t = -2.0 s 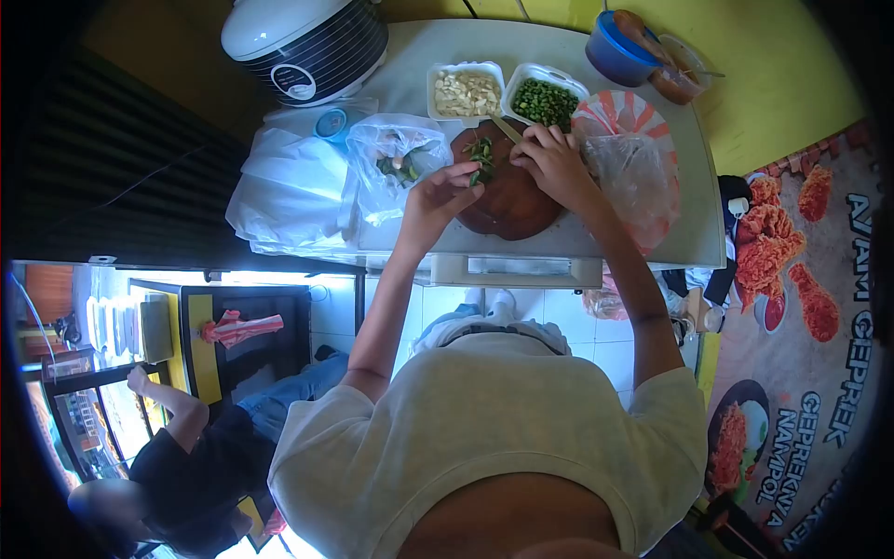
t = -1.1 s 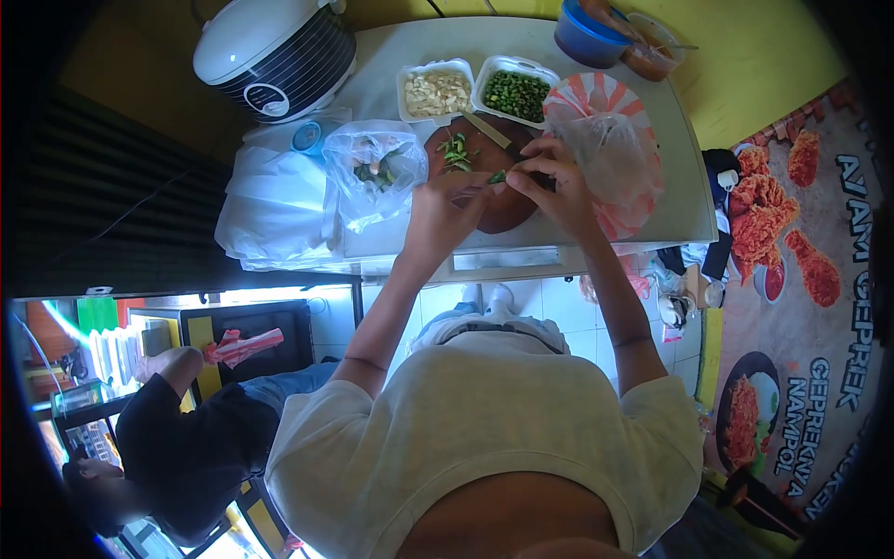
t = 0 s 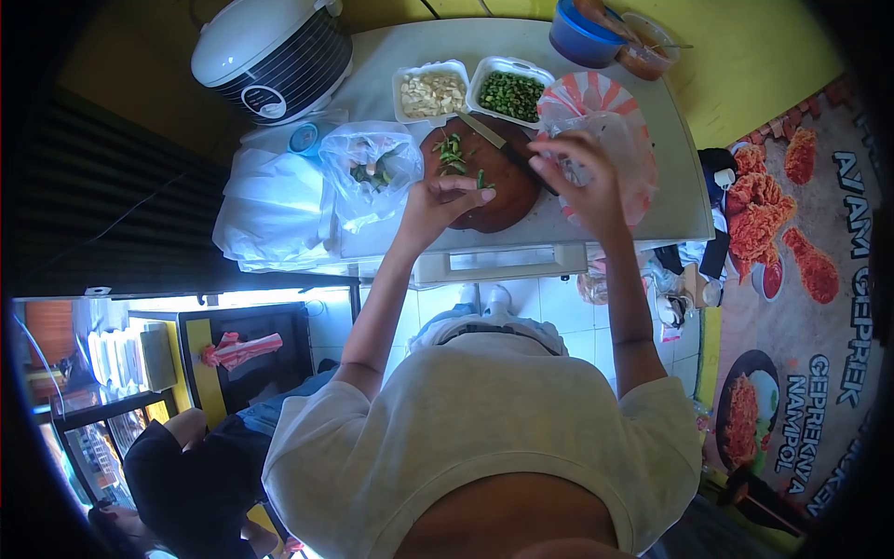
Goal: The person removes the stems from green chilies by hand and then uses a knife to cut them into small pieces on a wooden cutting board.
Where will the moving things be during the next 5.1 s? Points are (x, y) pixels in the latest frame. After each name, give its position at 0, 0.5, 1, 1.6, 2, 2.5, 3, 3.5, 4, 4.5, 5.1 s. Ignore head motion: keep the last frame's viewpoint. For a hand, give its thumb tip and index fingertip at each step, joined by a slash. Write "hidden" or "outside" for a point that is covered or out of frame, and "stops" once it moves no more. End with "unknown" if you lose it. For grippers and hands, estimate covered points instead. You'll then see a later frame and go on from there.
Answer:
green chili: hidden hidden hidden (443, 176) (451, 182) (468, 176) (491, 172) (487, 169) (489, 172) (467, 179) (460, 188)
left hand: (483, 192)/(478, 193) (482, 206)/(476, 199) (470, 190)/(465, 169) (440, 189)/(434, 169) (438, 190)/(437, 178) (459, 187)/(454, 178) (484, 180)/(477, 169) (481, 178)/(473, 163) (479, 174)/(487, 175) (450, 183)/(454, 176) (442, 196)/(442, 182)
right hand: (543, 159)/(543, 140) (493, 202)/(491, 192) (482, 177)/(482, 164) (467, 185)/(458, 168) (460, 190)/(462, 178) (490, 186)/(498, 176) (504, 182)/(512, 172) (509, 168)/(515, 160) (490, 176)/(487, 166) (471, 179)/(470, 167) (459, 187)/(457, 176)

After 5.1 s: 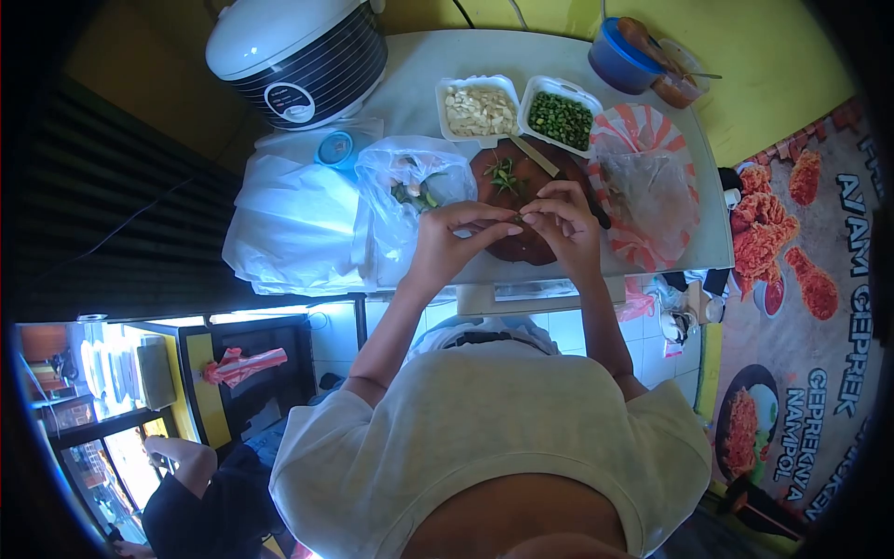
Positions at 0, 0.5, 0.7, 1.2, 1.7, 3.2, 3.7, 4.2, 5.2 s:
green chili: (518, 219) (547, 201) (547, 201) hidden hidden hidden hidden hidden hidden
green chili: hidden hidden hidden hidden (516, 175) (594, 209) (496, 205) hidden hidden
left hand: (506, 229)/(506, 213) (517, 220)/(518, 192) (520, 202)/(519, 179) (494, 206)/(487, 187) (487, 230)/(477, 212) (572, 222)/(577, 206) (494, 218)/(489, 194) (529, 209)/(525, 189) (479, 192)/(473, 184)
right hand: (525, 221)/(523, 209) (653, 190)/(664, 183) (702, 165)/(711, 157) (542, 203)/(550, 190) (530, 182)/(538, 169) (588, 220)/(597, 217) (686, 163)/(684, 154) (545, 210)/(542, 194) (516, 188)/(517, 179)

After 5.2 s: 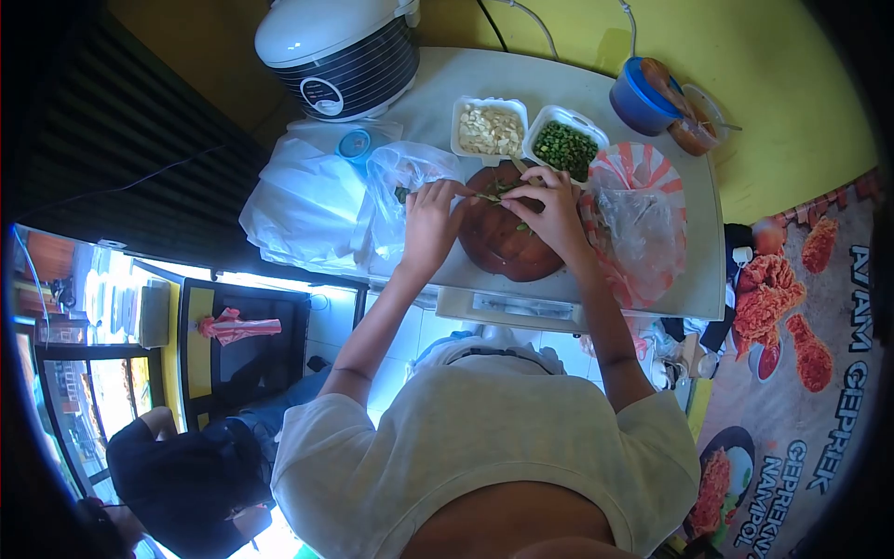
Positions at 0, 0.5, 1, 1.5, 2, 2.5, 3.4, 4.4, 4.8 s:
green chili: (489, 197) (505, 214) (520, 235) (528, 219) (529, 220) (536, 227) hidden hidden hidden
left hand: (471, 204)/(467, 196) (497, 223)/(498, 215) (512, 243)/(514, 236) (520, 230)/(519, 231) (520, 232)/(522, 225) (528, 238)/(537, 230) (526, 217)/(524, 201) (452, 190)/(451, 184) (480, 206)/(484, 197)
right hand: (506, 206)/(509, 198) (521, 216)/(520, 208) (528, 247)/(532, 237) (544, 226)/(550, 216) (536, 224)/(540, 214) (613, 203)/(612, 195) (546, 246)/(544, 229) (527, 238)/(522, 225) (535, 227)/(535, 208)

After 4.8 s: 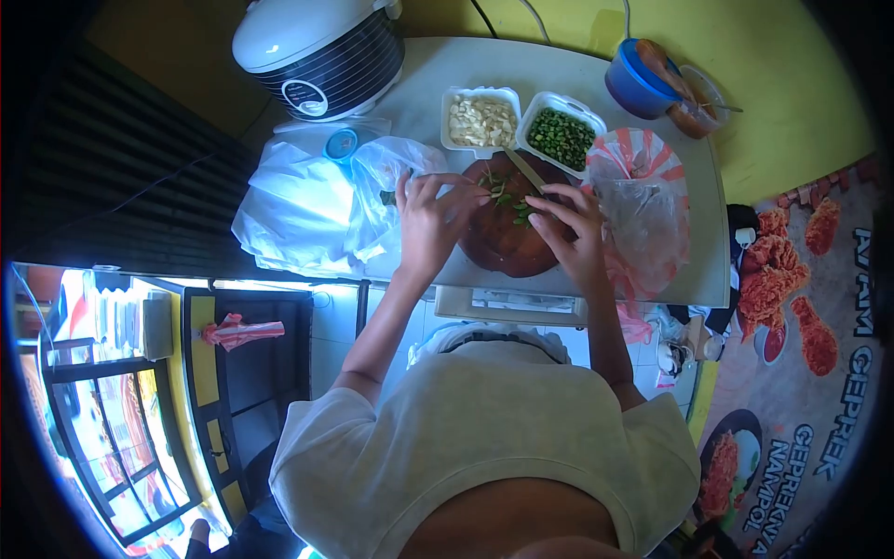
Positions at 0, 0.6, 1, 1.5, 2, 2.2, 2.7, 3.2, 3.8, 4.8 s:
green chili: hidden hidden hidden (513, 227) (518, 246) (520, 243) (526, 257) (475, 201) (492, 188) hidden
left hand: (473, 202)/(477, 193) (482, 211)/(483, 196) (493, 204)/(486, 196) (506, 236)/(500, 223) (513, 244)/(509, 238) (514, 242)/(512, 239) (522, 251)/(527, 258) (477, 210)/(475, 196) (492, 196)/(489, 184) (515, 235)/(522, 225)
right hand: (532, 223)/(530, 202) (658, 205)/(668, 192) (535, 248)/(537, 230) (521, 231)/(518, 212) (519, 253)/(523, 217) (528, 254)/(531, 230) (551, 243)/(550, 243) (643, 182)/(645, 170) (519, 180)/(522, 173) (535, 236)/(539, 224)

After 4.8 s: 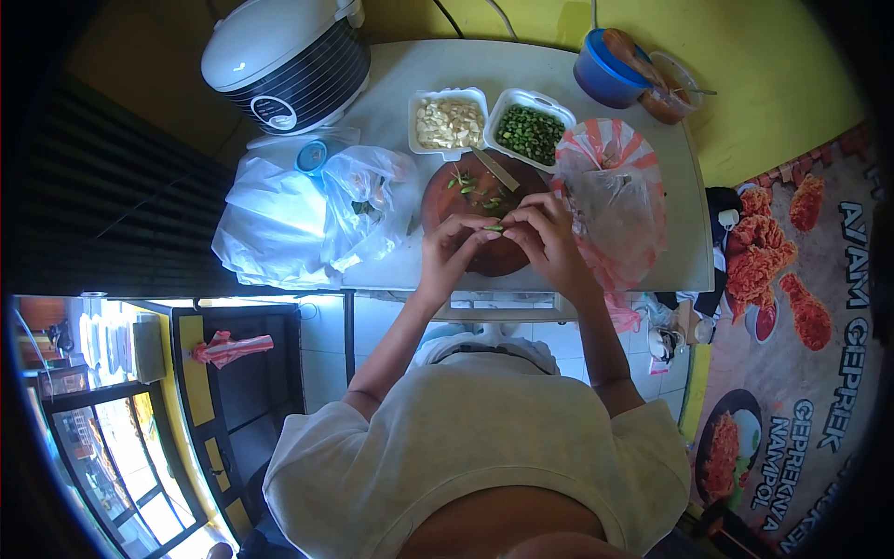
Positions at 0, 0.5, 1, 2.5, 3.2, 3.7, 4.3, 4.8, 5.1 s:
green chili: (493, 228) (504, 237) (457, 204) hidden hidden hidden hidden hidden hidden
green chili: hidden hidden hidden (462, 186) (495, 216) (549, 244) hidden hidden hidden
left hand: (486, 235)/(492, 225) (500, 246)/(498, 230) (456, 212)/(453, 197) (447, 196)/(449, 186) (490, 228)/(487, 217) (538, 245)/(542, 248) (477, 209)/(474, 194) (463, 185)/(459, 171) (461, 187)/(459, 177)
right hand: (506, 234)/(509, 222) (514, 249)/(522, 241) (651, 188)/(658, 177) (476, 183)/(477, 179) (499, 218)/(495, 215) (568, 227)/(576, 219) (574, 220)/(565, 207) (537, 242)/(528, 234) (528, 238)/(520, 230)

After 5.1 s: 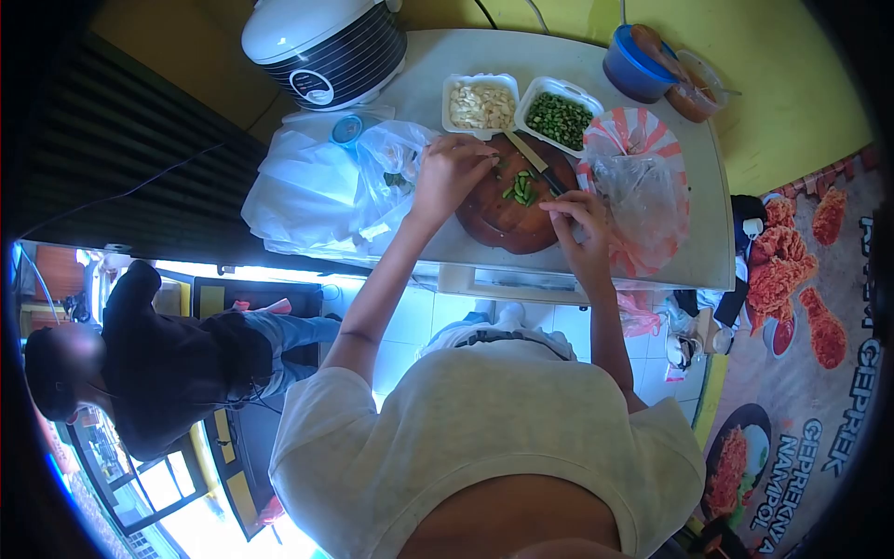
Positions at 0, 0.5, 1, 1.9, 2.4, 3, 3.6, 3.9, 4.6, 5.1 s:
green chili: (496, 165) (495, 175) (516, 192) (506, 195) hidden hidden hidden hidden hidden hidden
green chili: hidden hidden hidden hidden (486, 161) (488, 164) (490, 173) (498, 180) (493, 177) (509, 191)
left hand: (491, 163)/(490, 153) (498, 186)/(499, 145) (509, 200)/(515, 198) (495, 206)/(495, 198) (475, 166)/(473, 160) (481, 174)/(478, 165) (484, 185)/(482, 176) (489, 188)/(488, 179) (489, 186)/(490, 177) (500, 198)/(500, 189)
right hand: (554, 214)/(546, 205) (508, 194)/(503, 171) (519, 197)/(522, 189) (655, 151)/(662, 140) (503, 172)/(498, 154) (497, 172)/(499, 164) (498, 179)/(502, 170) (516, 167)/(521, 159) (500, 181)/(505, 173) (580, 174)/(586, 168)

